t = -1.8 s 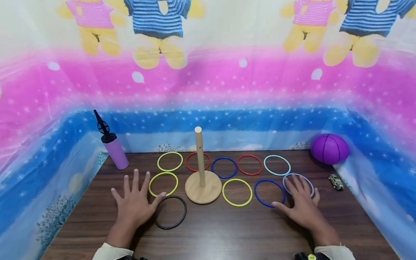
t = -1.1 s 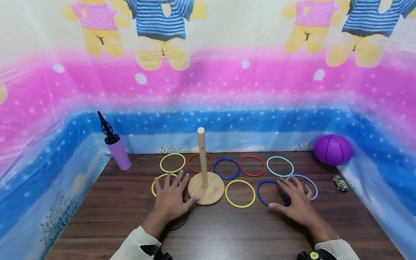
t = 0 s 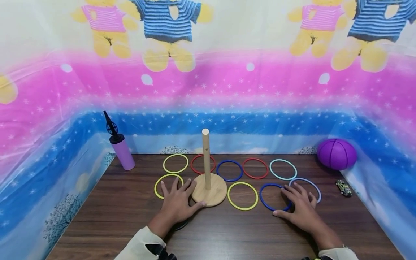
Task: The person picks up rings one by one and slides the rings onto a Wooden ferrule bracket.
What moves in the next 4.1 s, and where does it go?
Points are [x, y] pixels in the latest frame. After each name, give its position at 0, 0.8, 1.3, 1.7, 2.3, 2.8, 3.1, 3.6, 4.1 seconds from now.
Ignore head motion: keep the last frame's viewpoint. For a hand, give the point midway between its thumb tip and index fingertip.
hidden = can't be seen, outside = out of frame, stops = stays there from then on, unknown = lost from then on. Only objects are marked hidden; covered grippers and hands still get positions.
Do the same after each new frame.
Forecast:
dark blue plastic ring: [276, 198] [276, 197] [277, 188] [272, 181] [265, 170] [259, 155] [253, 150] [244, 143] [220, 138]
right hand: [269, 197] [270, 195] [273, 190] [269, 185] [261, 174] [255, 162] [248, 158] [241, 148] [220, 144]

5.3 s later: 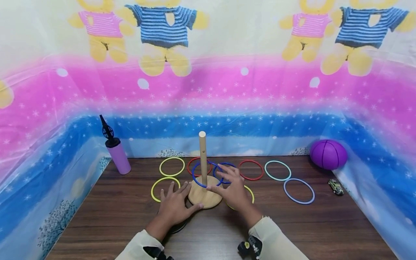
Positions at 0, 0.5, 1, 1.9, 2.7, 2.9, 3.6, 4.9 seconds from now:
dark blue plastic ring: [207, 174] [207, 183] [207, 188] stops
right hand: [207, 177] [207, 183] [206, 187] [206, 188] [209, 183] [215, 178] [225, 171] [223, 172]

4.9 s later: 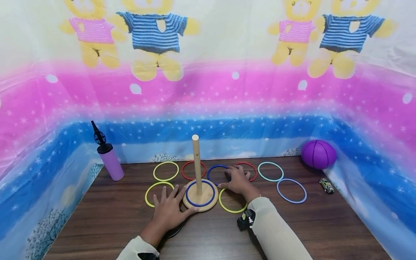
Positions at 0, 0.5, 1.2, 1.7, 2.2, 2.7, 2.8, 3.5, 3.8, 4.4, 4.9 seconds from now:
dark blue plastic ring: [220, 175] [220, 174] [221, 170] [223, 172] [223, 174] [221, 161] [221, 159] [220, 140] [211, 138] [197, 165] [199, 177]
right hand: [217, 175] [217, 172] [218, 173] [219, 170] [221, 173] [222, 162] [222, 161] [221, 144] [213, 143] [201, 166] [202, 177]

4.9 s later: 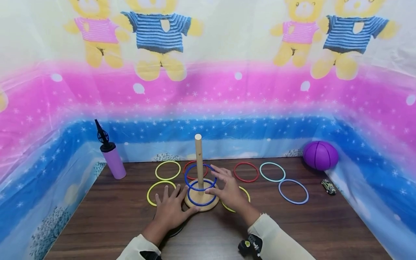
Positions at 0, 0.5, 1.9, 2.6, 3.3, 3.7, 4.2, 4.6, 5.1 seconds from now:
dark blue plastic ring: [201, 177] [204, 182] [202, 191] stops
right hand: [204, 177] [206, 182] [204, 192] [206, 191] [231, 185] [251, 182] [272, 181] [278, 183] [280, 186]

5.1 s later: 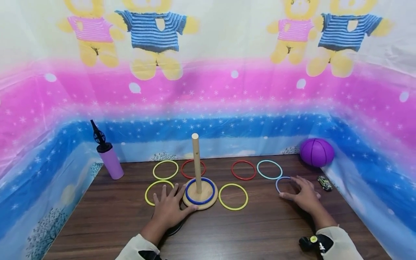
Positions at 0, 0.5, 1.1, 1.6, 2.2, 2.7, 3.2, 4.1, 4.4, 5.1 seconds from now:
light periwinkle-blue plastic ring: [291, 188] [290, 189] [289, 187] [287, 182] [281, 172] [272, 165] [261, 155] [231, 139] [220, 134] [201, 148]
right hand: [277, 183] [279, 187] [280, 185] [277, 181] [271, 172] [263, 165] [253, 156] [225, 141] [216, 137] [197, 151]

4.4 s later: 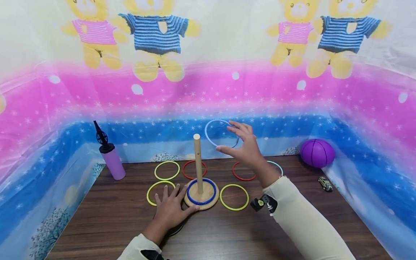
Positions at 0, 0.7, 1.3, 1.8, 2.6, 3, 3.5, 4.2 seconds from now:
light periwinkle-blue plastic ring: [222, 134] [202, 148] [202, 172] [201, 183] [201, 188] stops
right hand: [217, 137] [198, 151] [198, 173] [197, 182] [198, 187] [197, 188] [198, 189] [202, 186]

